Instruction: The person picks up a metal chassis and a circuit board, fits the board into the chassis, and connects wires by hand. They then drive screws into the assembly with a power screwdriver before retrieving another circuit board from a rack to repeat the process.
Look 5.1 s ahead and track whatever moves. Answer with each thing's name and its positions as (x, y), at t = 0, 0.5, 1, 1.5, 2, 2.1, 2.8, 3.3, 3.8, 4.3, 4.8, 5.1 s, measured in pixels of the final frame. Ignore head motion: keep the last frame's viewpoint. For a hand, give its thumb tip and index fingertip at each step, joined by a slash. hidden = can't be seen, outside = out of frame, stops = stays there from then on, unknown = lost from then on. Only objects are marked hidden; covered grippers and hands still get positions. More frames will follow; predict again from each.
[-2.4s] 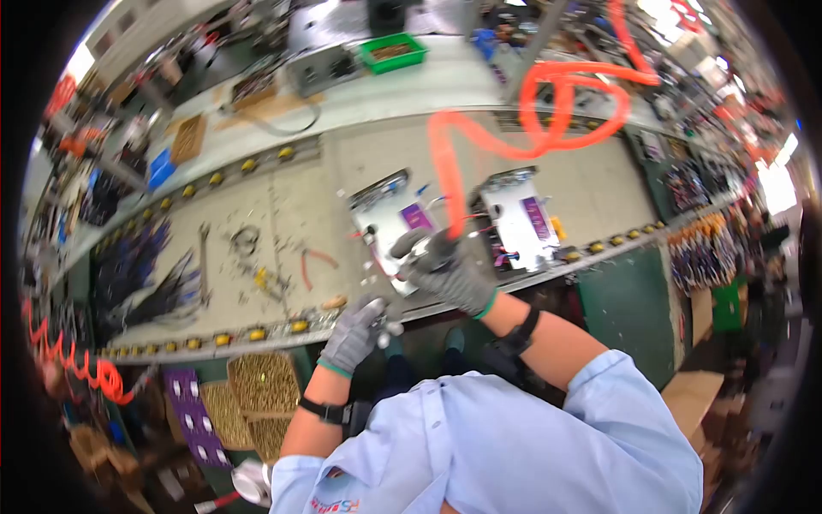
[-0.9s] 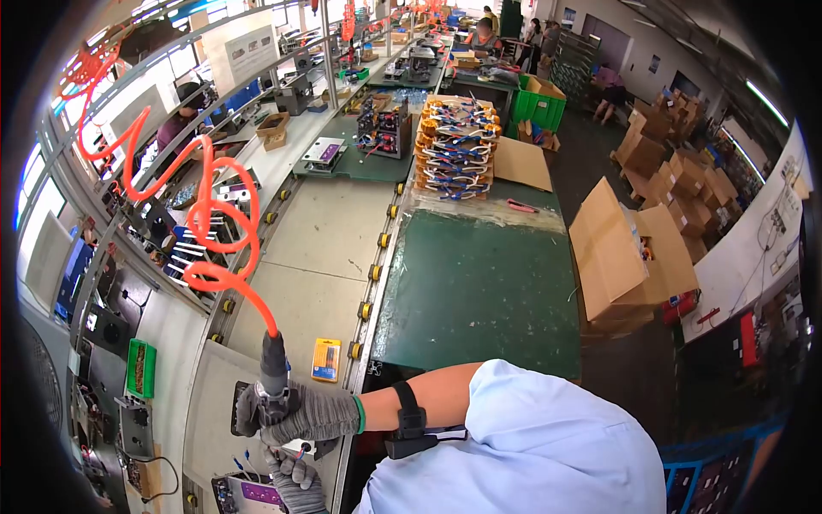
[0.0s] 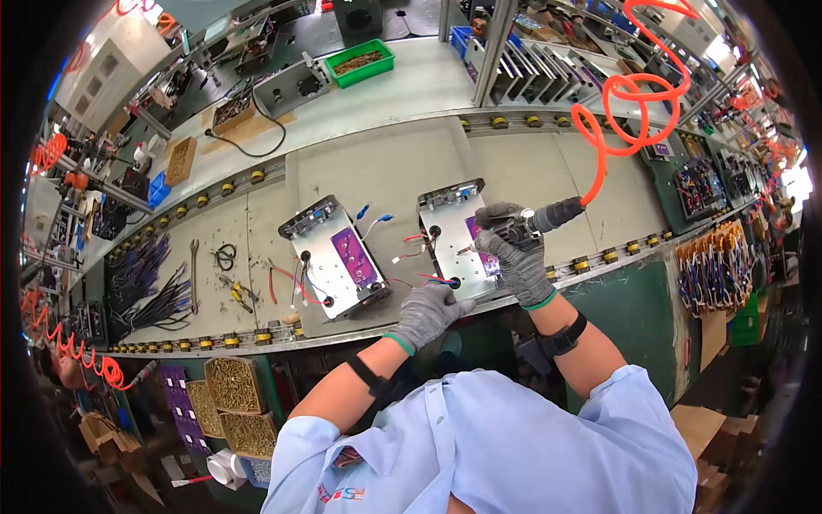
pneumatic screwdriver with orange coiled hose: (529, 225) (492, 223) (469, 219) (617, 257) (624, 260) (622, 261) (617, 260) (573, 247) (521, 243) (445, 264) (535, 244) (584, 277)
left hand: (472, 303)/(446, 309) (472, 299)/(445, 304) (445, 299)/(451, 285) (486, 295)/(488, 287) (479, 278)/(486, 277) (481, 276)/(486, 275) (454, 257)/(468, 272) (425, 291)/(424, 307) (417, 301)/(418, 319) (433, 275)/(435, 281) (517, 286)/(519, 253) (549, 339)/(554, 308)
right hand: (481, 236)/(489, 210) (452, 236)/(457, 220) (470, 246)/(467, 218) (605, 290)/(608, 258) (617, 299)/(615, 258) (614, 300)/(615, 259) (605, 297)/(611, 261) (531, 256)/(540, 233) (485, 264)/(490, 240) (451, 287)/(454, 256) (519, 288)/(529, 253) (564, 324)/(574, 286)

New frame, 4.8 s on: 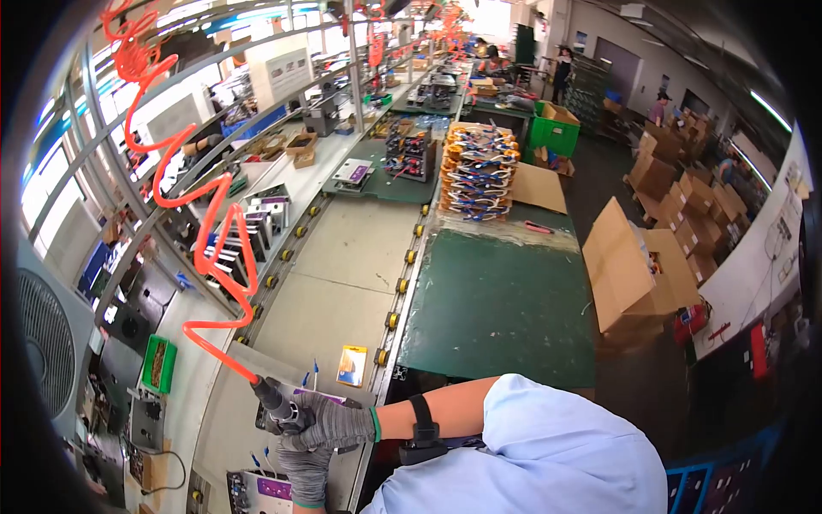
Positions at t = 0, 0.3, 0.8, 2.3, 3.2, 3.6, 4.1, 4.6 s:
pneumatic screwdriver with orange coiled hose: (283, 409) (328, 384) (422, 378) (406, 376) stops
left hand: (307, 433)/(299, 410) (370, 425)/(353, 407) (336, 450)/(342, 456) unknown
right hand: (288, 446)/(275, 424) (336, 428)/(318, 403) (423, 394)/(419, 381) (407, 435)/(406, 430) (334, 511)/(334, 512) outside outside outside

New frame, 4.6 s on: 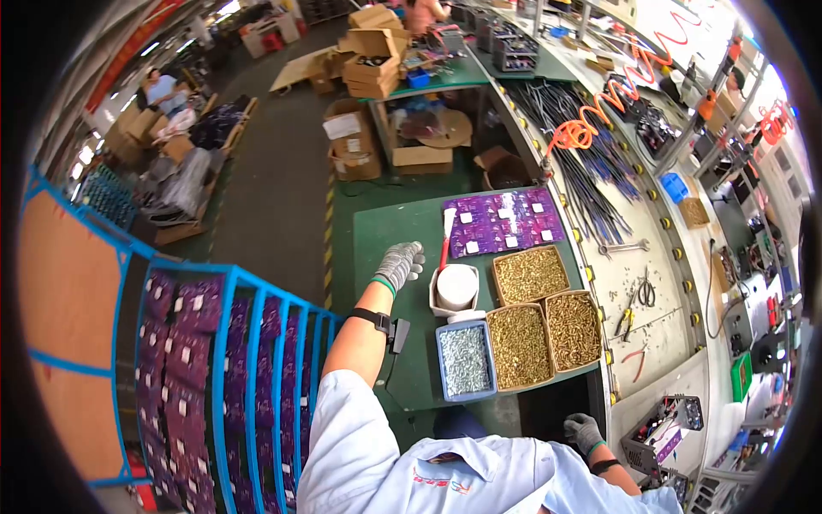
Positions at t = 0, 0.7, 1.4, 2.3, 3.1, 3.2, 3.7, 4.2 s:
purple circuit board: (465, 242) (466, 236) (462, 379) (698, 409) (702, 366) (704, 363) (715, 407) (670, 448)
purple circuit board: hidden (460, 209) (528, 301) (710, 426) (713, 385) (712, 384) (721, 439) outside
left hand: (418, 244)/(422, 252) (448, 227)/(447, 230) (454, 334)/(463, 317) (692, 433)/(686, 424) (706, 385)/(704, 361) (707, 391)/(699, 376) (711, 424)/(710, 410) (662, 449)/(678, 439)
right hand: (565, 423)/(566, 420) (565, 439)/(568, 435) (601, 411)/(573, 341) (716, 451)/(712, 434) (716, 396)/(716, 387) (716, 396)/(716, 389) (725, 447)/(727, 444) outside

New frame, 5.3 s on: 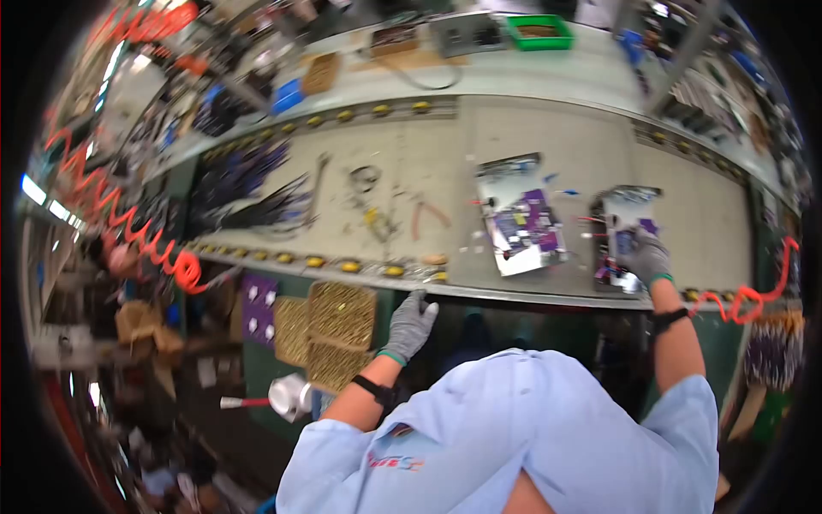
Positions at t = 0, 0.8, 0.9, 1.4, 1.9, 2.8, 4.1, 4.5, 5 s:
pneumatic screwdriver with orange coiled hose: hidden (661, 323) (661, 326) (661, 325) (671, 335) (582, 316) (546, 311) (564, 354) (590, 442)
left hand: (431, 306)/(422, 295) (353, 313)/(347, 313) (345, 314)/(343, 319) (325, 319)/(328, 316) (324, 314)/(333, 320) (345, 366)/(332, 363) (324, 378)/(332, 381) (316, 385)/(326, 388) (450, 348)/(458, 330)
right hand: (619, 257)/(630, 234) (650, 328)/(655, 320) (655, 334)/(657, 333) (655, 319)/(661, 317) (668, 331)/(675, 329) (603, 259)/(601, 233) (550, 264)/(543, 236) (579, 288)/(570, 241) (622, 327)/(597, 257)

